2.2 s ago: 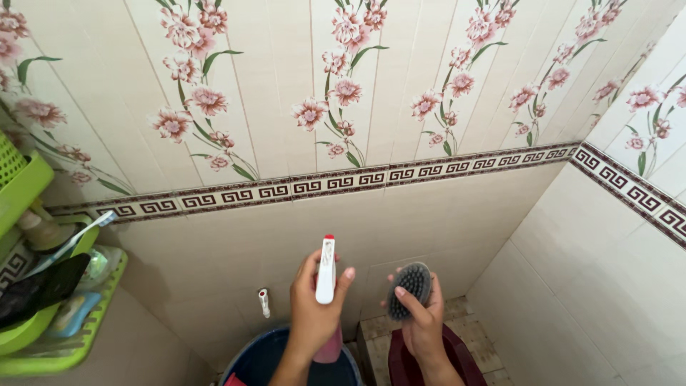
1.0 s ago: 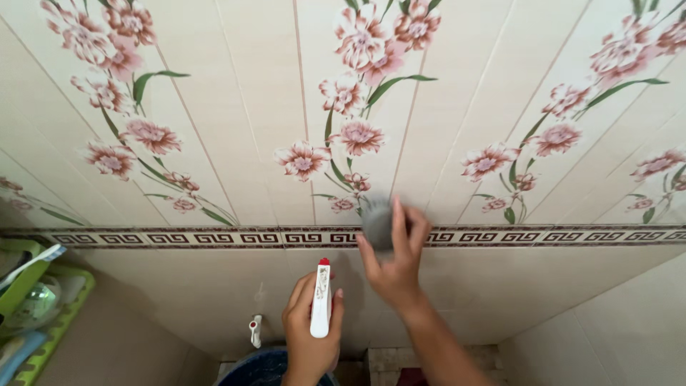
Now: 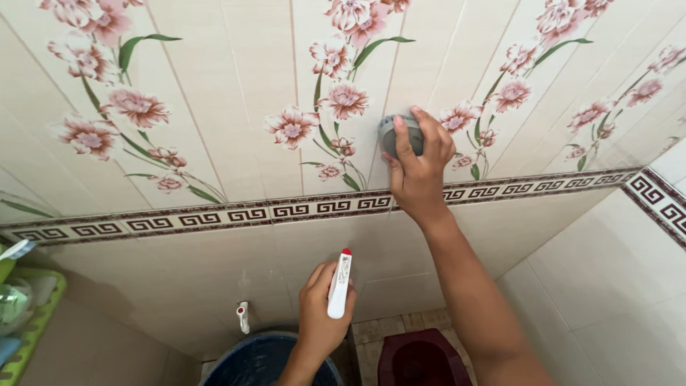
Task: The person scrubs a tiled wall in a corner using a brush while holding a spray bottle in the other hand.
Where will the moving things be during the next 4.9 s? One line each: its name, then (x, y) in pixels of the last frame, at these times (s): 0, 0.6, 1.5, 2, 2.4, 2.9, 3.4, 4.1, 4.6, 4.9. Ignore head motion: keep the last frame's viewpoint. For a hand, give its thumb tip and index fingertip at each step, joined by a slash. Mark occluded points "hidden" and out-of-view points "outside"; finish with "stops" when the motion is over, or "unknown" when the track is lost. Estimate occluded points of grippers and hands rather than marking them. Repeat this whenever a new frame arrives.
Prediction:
white and pink spray bottle with red nozzle: (339, 289) (327, 300) (318, 312) (321, 313) (317, 325) (318, 329) (317, 332) (316, 329) (322, 313) (317, 317)
gray oval scrub brush: (401, 136) (349, 238) (340, 270) (382, 199) (349, 281) (360, 228) (335, 280) (343, 285) (346, 286) (360, 263)
left hand: (351, 287)/(347, 261) (341, 295)/(335, 271) (332, 304)/(325, 285) (333, 306)/(327, 287) (329, 316)/(322, 297) (330, 321)/(324, 302) (329, 325)/(323, 306) (328, 321)/(320, 300) (333, 307)/(326, 287) (330, 309)/(324, 290)
right hand: (388, 152)/(394, 119) (344, 248)/(335, 242) (344, 277)/(325, 274) (363, 216)/(367, 201) (352, 289)/(336, 282) (349, 240)/(353, 230) (338, 292)/(322, 285) (344, 283)/(349, 281) (354, 279)/(345, 278) (368, 260)/(362, 260)

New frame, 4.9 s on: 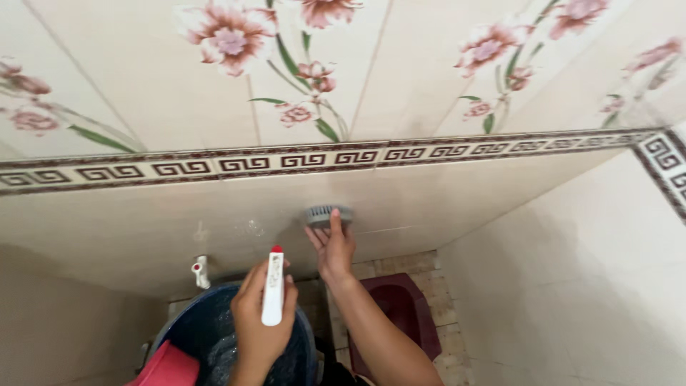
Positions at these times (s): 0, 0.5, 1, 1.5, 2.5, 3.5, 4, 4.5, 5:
white and pink spray bottle with red nozzle: (273, 291) (279, 289) (262, 290) (267, 292) (255, 302) (191, 346) (159, 379) outside outside
gray oval scrub brush: (328, 218) (367, 183) (325, 236) (318, 237) (317, 180) (298, 52) (231, 205) (187, 133) (256, 231)
left hand: (290, 280)/(281, 258) (295, 281)/(283, 252) (279, 281)/(269, 257) (282, 281)/(273, 261) (272, 291)/(261, 266) (213, 323)/(196, 294) (184, 362)/(164, 325) outside/(139, 354) outside
right hand: (337, 215)/(331, 214) (354, 185)/(392, 174) (329, 232)/(332, 229) (325, 225)/(314, 226) (307, 197)/(315, 174) (272, 108)/(267, 35) (229, 213)/(198, 202) (205, 155)/(135, 132) (257, 246)/(239, 240)

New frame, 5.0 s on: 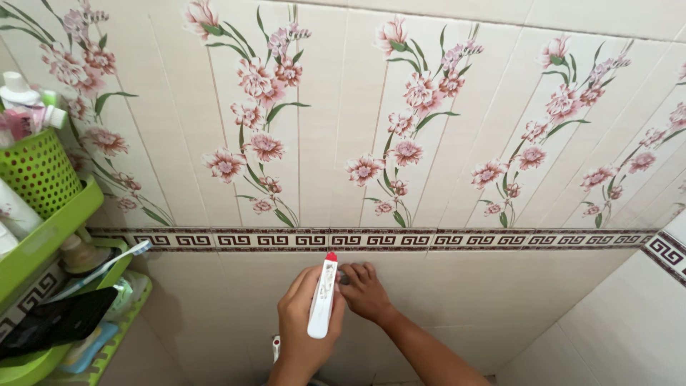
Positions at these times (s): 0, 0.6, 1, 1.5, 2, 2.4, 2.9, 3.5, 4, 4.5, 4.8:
white and pink spray bottle with red nozzle: (323, 300) (319, 293) (311, 298) (310, 298) (292, 276) (273, 254) (268, 254) (270, 258) (254, 268) (256, 273) (289, 247)
gray oval scrub brush: (345, 278) (353, 177) (350, 158) (355, 111) (309, 238) (315, 79) (293, 240) (313, 115) (275, 218) (331, 55) (298, 194)
left hand: (337, 292)/(333, 267) (333, 279)/(328, 256) (328, 283)/(321, 260) (324, 282)/(319, 262) (306, 260)/(302, 241) (291, 238)/(287, 220) (287, 234)/(283, 217) (289, 237)/(283, 220) (273, 250)/(271, 234) (275, 254)/(271, 236) (307, 228)/(304, 208)
right hand: (344, 290)/(336, 281) (351, 191)/(339, 170) (343, 173)/(337, 151) (352, 122)/(345, 94) (305, 251)/(292, 236) (308, 103)/(298, 71) (298, 251)/(275, 241) (326, 122)/(302, 101) (287, 228)/(259, 217) (335, 64)/(339, 31) (293, 209)/(283, 187)

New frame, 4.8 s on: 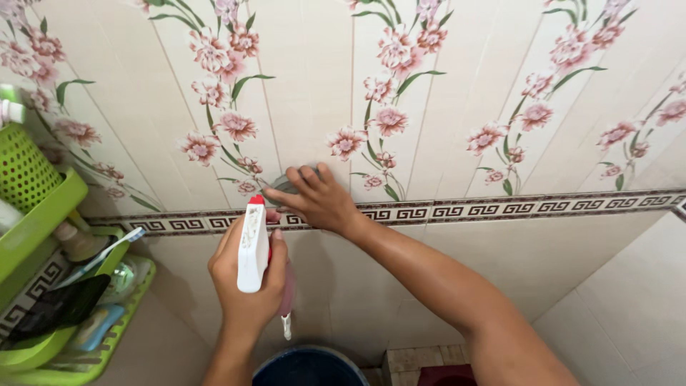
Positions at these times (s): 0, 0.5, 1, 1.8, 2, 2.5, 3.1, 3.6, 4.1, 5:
white and pink spray bottle with red nozzle: (256, 255) (280, 256) (310, 265) (336, 246) (323, 268) (332, 270) (333, 273) (329, 281) (337, 285) (352, 324)
gray oval scrub brush: (284, 189) outside (369, 148) (363, 29) outside outside (319, 90) (341, 66) outside (432, 126)
left hand: (276, 233)/(271, 212) (303, 232)/(300, 209) (332, 251)/(334, 220) (356, 225)/(354, 198) (339, 250)/(332, 220) (346, 260)/(344, 235) (347, 263)/(346, 241) (342, 270)/(341, 249) (349, 276)/(347, 252) (362, 322)/(357, 303)
right hand: (281, 205)/(265, 184) outside (357, 168)/(352, 142) (354, 59)/(349, 13) outside (356, 22)/outside (311, 103)/(295, 74) (330, 87)/(317, 53) (469, 5)/outside (410, 138)/(423, 114)

